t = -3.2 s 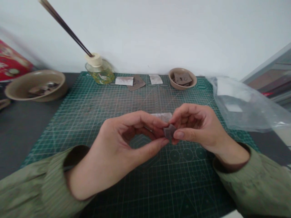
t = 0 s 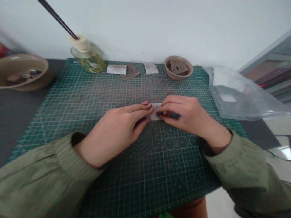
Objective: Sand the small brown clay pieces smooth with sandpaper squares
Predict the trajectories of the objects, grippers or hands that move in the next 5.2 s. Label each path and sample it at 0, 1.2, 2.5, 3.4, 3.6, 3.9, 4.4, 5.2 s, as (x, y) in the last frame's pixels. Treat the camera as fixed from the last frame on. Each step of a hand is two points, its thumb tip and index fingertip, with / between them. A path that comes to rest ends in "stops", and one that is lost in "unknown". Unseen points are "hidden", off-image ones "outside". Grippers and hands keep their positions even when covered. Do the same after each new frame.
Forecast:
left hand: (150, 121)/(156, 112) (162, 125)/(160, 114) (150, 120)/(154, 112) (150, 120)/(155, 113) (150, 120)/(155, 112) (149, 120)/(155, 113) (149, 118)/(155, 112) (159, 124)/(157, 109)
right hand: (164, 115)/(161, 117) (162, 127)/(163, 110) (165, 115)/(161, 114) (164, 115)/(159, 116) (164, 114)/(160, 115) (163, 115)/(159, 115) (161, 115)/(156, 115) (162, 120)/(162, 104)

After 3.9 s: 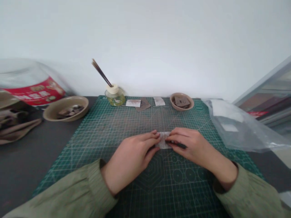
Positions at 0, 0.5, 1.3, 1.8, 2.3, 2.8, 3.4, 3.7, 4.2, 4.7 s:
small brown clay piece: (168, 142) (166, 142) (171, 143) (173, 149) (174, 153) (172, 135) (170, 142) stops
left hand: (158, 148)/(164, 141) (158, 147)/(164, 141) (169, 155)/(167, 141) (173, 156)/(172, 151) (175, 162)/(172, 153) (164, 150)/(166, 139) (160, 149)/(162, 140) stops
right hand: (171, 144)/(167, 144) (169, 144)/(165, 144) (171, 151)/(171, 137) (171, 162)/(175, 145) (175, 163)/(176, 147) (172, 142)/(172, 135) (172, 143)/(169, 143) stops

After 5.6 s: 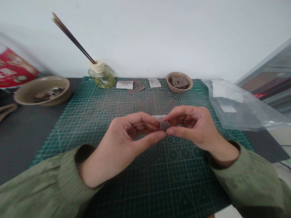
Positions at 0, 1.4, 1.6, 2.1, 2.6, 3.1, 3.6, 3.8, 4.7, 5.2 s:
small brown clay piece: (165, 126) (163, 128) (163, 128) (163, 127) (162, 126) (161, 123) (160, 120) (160, 123) stops
left hand: (167, 134)/(164, 129) (166, 134)/(161, 132) (166, 135)/(161, 132) (167, 135)/(162, 132) (166, 132)/(160, 130) (165, 126)/(159, 130) (161, 127)/(157, 118) (158, 127)/(157, 119) (153, 131)/(159, 125) (153, 130)/(161, 124)
right hand: (165, 136)/(165, 121) (164, 138)/(163, 124) (163, 138)/(162, 124) (163, 137)/(162, 124) (163, 136)/(161, 123) (163, 136)/(158, 119) (161, 128)/(160, 118) (161, 130)/(160, 119) (168, 124)/(163, 122) (165, 123)/(161, 121)

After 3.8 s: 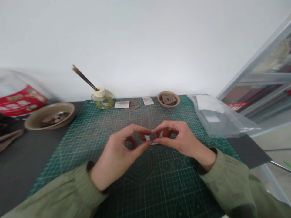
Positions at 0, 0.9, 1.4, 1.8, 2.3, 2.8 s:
left hand: (151, 141)/(150, 134) (147, 145)/(153, 139) (148, 144)/(155, 138) stops
right hand: (153, 143)/(152, 134) (161, 137)/(156, 136) stops

